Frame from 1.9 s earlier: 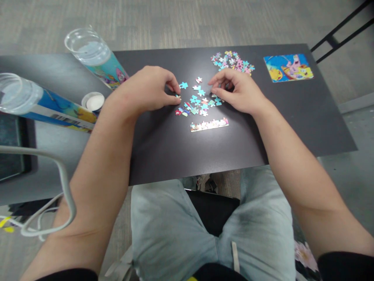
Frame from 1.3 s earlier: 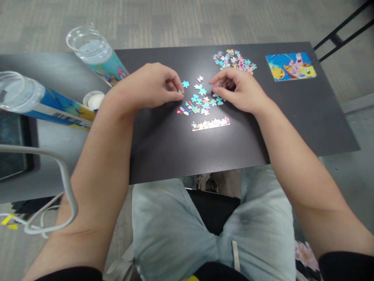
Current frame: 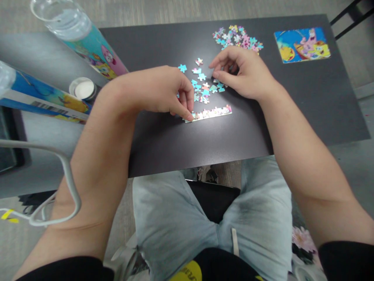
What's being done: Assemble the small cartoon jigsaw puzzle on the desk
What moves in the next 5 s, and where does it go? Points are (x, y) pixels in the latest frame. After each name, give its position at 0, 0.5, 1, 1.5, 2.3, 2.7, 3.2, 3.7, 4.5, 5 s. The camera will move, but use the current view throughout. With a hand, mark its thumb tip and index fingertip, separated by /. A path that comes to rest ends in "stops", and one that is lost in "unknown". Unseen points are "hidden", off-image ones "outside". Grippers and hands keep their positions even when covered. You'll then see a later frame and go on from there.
left hand: (199, 123)/(188, 114) (199, 123)/(190, 112) (207, 57)/(183, 61) (193, 68)/(182, 67) (184, 65)/(179, 70) (182, 64)/(183, 68) (183, 64)/(180, 70) (182, 51)/(183, 57) (184, 47)/(170, 63) (183, 47)/(172, 64)
right hand: (206, 76)/(210, 73) (204, 76)/(211, 74) (199, 94)/(206, 80) (173, 124)/(173, 108) (179, 125)/(181, 111) (176, 122)/(181, 118) (179, 128)/(186, 119) (182, 92)/(190, 88) (183, 111)/(184, 106) (184, 110)/(188, 105)

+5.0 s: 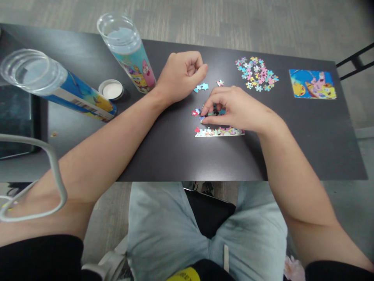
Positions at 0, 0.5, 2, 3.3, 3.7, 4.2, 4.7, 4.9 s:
dark blue corner puzzle piece: (202, 119) (198, 123) (191, 136) (191, 139) (192, 140) (192, 140) (190, 133) (190, 133)
assembled strip of puzzle pieces: (222, 132) (222, 132) (222, 132) (222, 132) (222, 132) (210, 135) (217, 131) (217, 131)
left hand: (211, 70)/(198, 81) (205, 75)/(196, 81) (204, 73)/(195, 81) (203, 75)/(195, 80) (204, 75)/(195, 80) (204, 78)/(194, 81) (210, 76)/(196, 81) (209, 75)/(190, 80)
right hand: (199, 123)/(204, 119) (197, 126)/(202, 124) (188, 141)/(192, 134) (192, 146)/(193, 137) (196, 113)/(203, 113) (194, 149)/(192, 125) (219, 94)/(227, 90) (229, 104)/(238, 97)

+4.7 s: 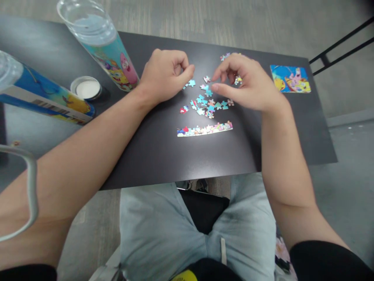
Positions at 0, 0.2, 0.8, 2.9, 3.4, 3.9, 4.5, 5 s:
pink and white edge puzzle piece: hidden hidden hidden (208, 94) (211, 92) (217, 93) (220, 93) (225, 93)
left hand: (196, 73)/(182, 78) (195, 72)/(176, 77) (205, 117)/(205, 89) (247, 248)/(257, 239) (252, 251)/(245, 244) (259, 260)/(251, 245) (271, 254)/(265, 237) (267, 253)/(259, 239)
right hand: (206, 90)/(214, 87) (216, 100)/(225, 93) (225, 108)/(232, 100) (217, 84)/(215, 84) (213, 92)/(213, 94) (217, 91)/(218, 93) (218, 97)/(220, 93) (220, 103)/(220, 99)

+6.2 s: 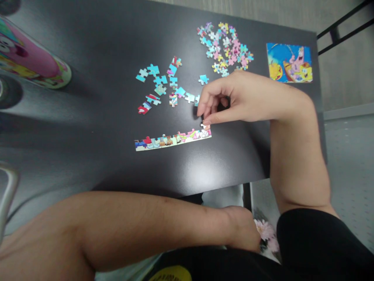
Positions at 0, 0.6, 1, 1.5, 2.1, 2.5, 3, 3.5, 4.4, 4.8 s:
white, pink and teal edge puzzle piece: (173, 100) (173, 100) (172, 106) (172, 107) (174, 113) (174, 123) (204, 114) (204, 117) stops
right hand: (204, 129)/(203, 122) (198, 104)/(206, 98) (177, 110)/(169, 104) (177, 111)/(171, 101) (177, 118)/(173, 109) (172, 129)/(168, 119) (201, 119)/(198, 101) (203, 122)/(199, 107) (207, 122)/(194, 110) (205, 111)/(211, 99)

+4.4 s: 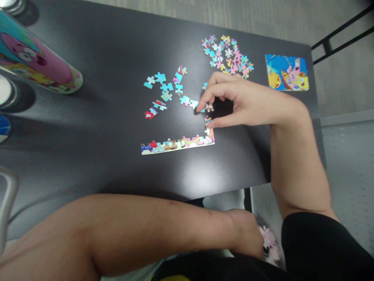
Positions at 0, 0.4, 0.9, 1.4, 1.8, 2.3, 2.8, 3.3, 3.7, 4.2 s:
multicolored edge puzzle piece: (209, 107) (209, 107) (206, 111) (206, 114) (207, 114) (207, 115) (207, 114) (208, 114) (208, 113) hidden
left hand: (247, 256)/(237, 257) (245, 254)/(237, 257) (248, 258)/(238, 256) (246, 254)/(239, 256) (241, 249)/(238, 256) (246, 252)/(240, 256) (244, 253)/(240, 256) (246, 254)/(241, 255) (245, 253)/(240, 256) (246, 249)/(239, 256)
right hand: (211, 127)/(199, 115) (209, 116)/(214, 105) (202, 123)/(211, 110) (204, 121)/(210, 114) (205, 119)/(207, 112) (200, 124)/(210, 113) (200, 124)/(211, 112) (199, 124)/(212, 113) (199, 125)/(211, 111) (192, 114)/(198, 109)

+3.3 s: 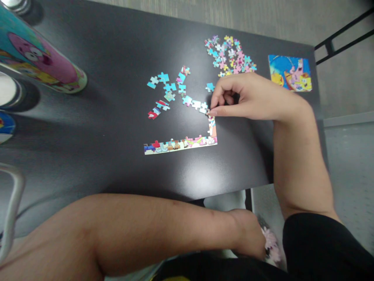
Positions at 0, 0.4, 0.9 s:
right hand: (202, 124)/(215, 113) (202, 126)/(214, 112) (195, 115)/(201, 109)

